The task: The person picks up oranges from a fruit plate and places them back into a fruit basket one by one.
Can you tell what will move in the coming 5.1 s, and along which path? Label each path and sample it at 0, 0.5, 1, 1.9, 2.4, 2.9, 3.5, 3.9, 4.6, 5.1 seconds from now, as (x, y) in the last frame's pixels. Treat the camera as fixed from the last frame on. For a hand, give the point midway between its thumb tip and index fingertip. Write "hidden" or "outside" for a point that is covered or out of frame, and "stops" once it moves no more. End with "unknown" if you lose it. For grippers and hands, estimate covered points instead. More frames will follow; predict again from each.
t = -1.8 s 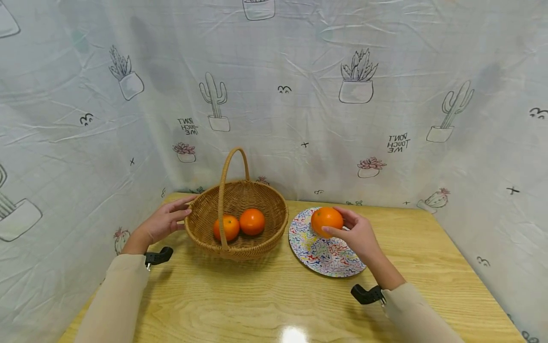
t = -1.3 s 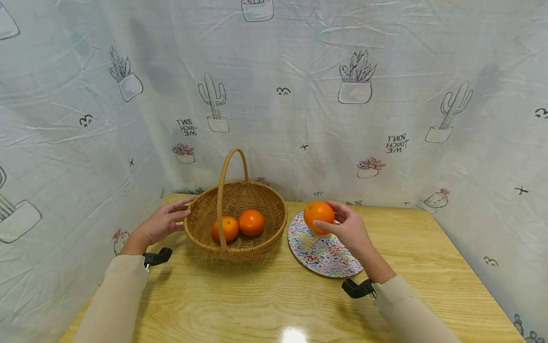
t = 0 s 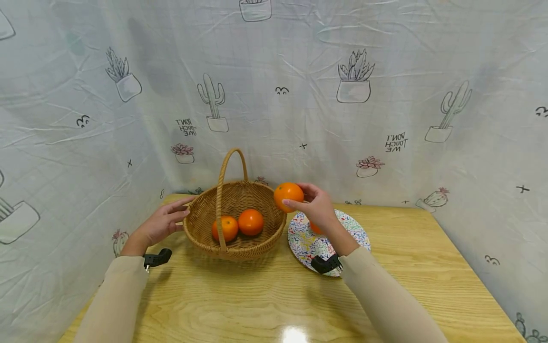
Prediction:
orange: (289, 197) (275, 189) (264, 186) (248, 196) (245, 202) (238, 219) stops
right hand: (286, 193) (271, 185) (258, 183) (247, 192) (248, 188) (246, 202) (250, 199) (267, 198) (298, 207) (316, 215)

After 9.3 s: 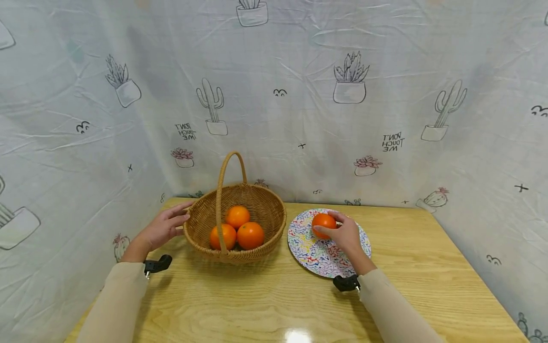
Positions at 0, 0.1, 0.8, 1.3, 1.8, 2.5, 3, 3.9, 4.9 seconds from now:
darker orange: (324, 227) (324, 227) (316, 218) (310, 209) (299, 203) (280, 195) (268, 194) (259, 198) (259, 212)
right hand: (320, 220) (320, 219) (315, 212) (308, 203) (297, 196) (277, 189) (262, 188) (249, 195) (250, 203)

